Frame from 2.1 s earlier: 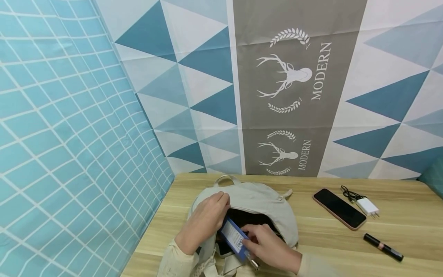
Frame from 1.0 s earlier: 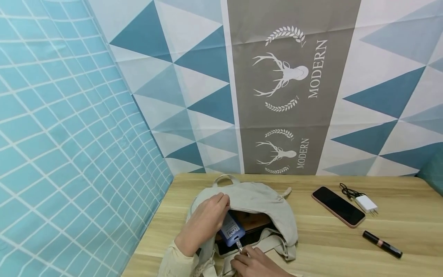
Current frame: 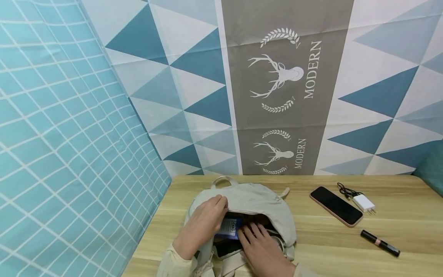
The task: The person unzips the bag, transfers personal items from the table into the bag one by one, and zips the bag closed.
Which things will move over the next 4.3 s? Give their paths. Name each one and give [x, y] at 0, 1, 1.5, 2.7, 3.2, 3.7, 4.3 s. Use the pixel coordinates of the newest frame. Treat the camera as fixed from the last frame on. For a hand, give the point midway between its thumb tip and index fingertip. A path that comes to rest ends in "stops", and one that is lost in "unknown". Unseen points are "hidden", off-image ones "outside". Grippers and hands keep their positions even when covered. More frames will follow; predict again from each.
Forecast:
blue ID card holder with clip: [228, 228] [232, 222] [234, 221] [235, 217] stops
black cosmetic tube with pink band: [380, 243] [380, 243] [380, 243] [380, 243] [373, 236] [372, 235] [366, 233]
right hand: [235, 248] [237, 250] [243, 267] [324, 222] [362, 234] [371, 236] [365, 238]

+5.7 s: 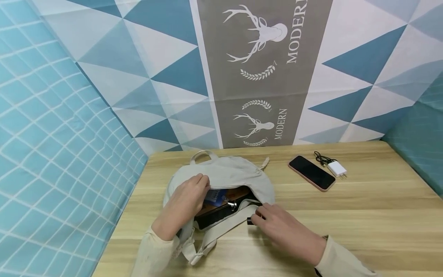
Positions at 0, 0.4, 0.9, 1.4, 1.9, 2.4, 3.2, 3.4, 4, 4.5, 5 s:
black cosmetic tube with pink band: [258, 222] [248, 221] [229, 217] hidden hidden hidden hidden hidden hidden hidden hidden
left hand: [203, 189] [203, 189] [203, 189] [203, 189] [203, 189] [203, 189] [204, 191] [204, 193] [200, 200] [177, 240] [188, 251]
right hand: [256, 226] [246, 226] [229, 221] [214, 222] [201, 225] [200, 226] [189, 243] [183, 246] [184, 255] [185, 246] [184, 237]

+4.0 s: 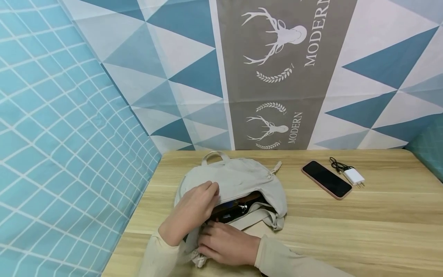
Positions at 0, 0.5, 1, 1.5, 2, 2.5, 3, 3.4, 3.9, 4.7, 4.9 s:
left hand: [212, 200] [188, 238] [198, 250] [197, 250] [193, 246] [193, 250] [195, 253] [191, 259] [185, 263] [194, 260] [214, 246]
right hand: [194, 254] [196, 245] [195, 235] [196, 232] [197, 233] [210, 229] [217, 221] [233, 212] [256, 205] [278, 203] [278, 208]

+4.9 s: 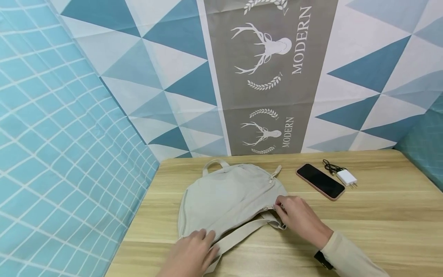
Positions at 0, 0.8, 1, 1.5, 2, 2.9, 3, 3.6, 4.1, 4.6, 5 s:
left hand: [211, 249] [254, 211] [253, 211] [252, 212] [252, 213] [247, 224] [248, 223] [255, 194] [269, 190] [276, 190] [279, 188]
right hand: [273, 209] [273, 212] [278, 214] [295, 223] [299, 233] [302, 243] [302, 237] [295, 202] [282, 194] [284, 197] [283, 193]

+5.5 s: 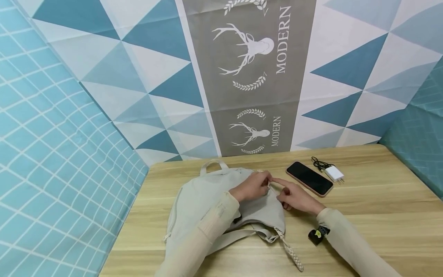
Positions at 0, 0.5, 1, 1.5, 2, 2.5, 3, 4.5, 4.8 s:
left hand: [267, 185] [257, 186] [249, 191] [233, 201] [212, 213] [191, 226] [164, 243] [206, 213] [215, 209]
right hand: [271, 189] [271, 193] [271, 195] [272, 197] [272, 198] [272, 199] [272, 200] [236, 218] [237, 231]

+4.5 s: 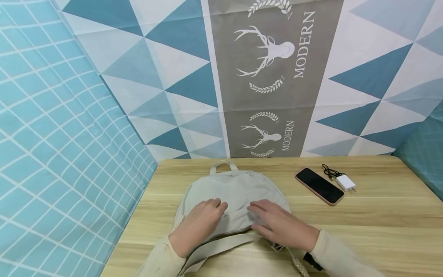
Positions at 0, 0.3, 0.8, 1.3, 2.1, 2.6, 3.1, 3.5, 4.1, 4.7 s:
left hand: [217, 213] [225, 209] [228, 215] [224, 217] [217, 196] [217, 184] [211, 171] [212, 173] [211, 175] [209, 177]
right hand: [247, 219] [247, 232] [247, 229] [249, 231] [247, 230] [227, 226] [226, 232] [227, 232] [288, 208] [322, 197]

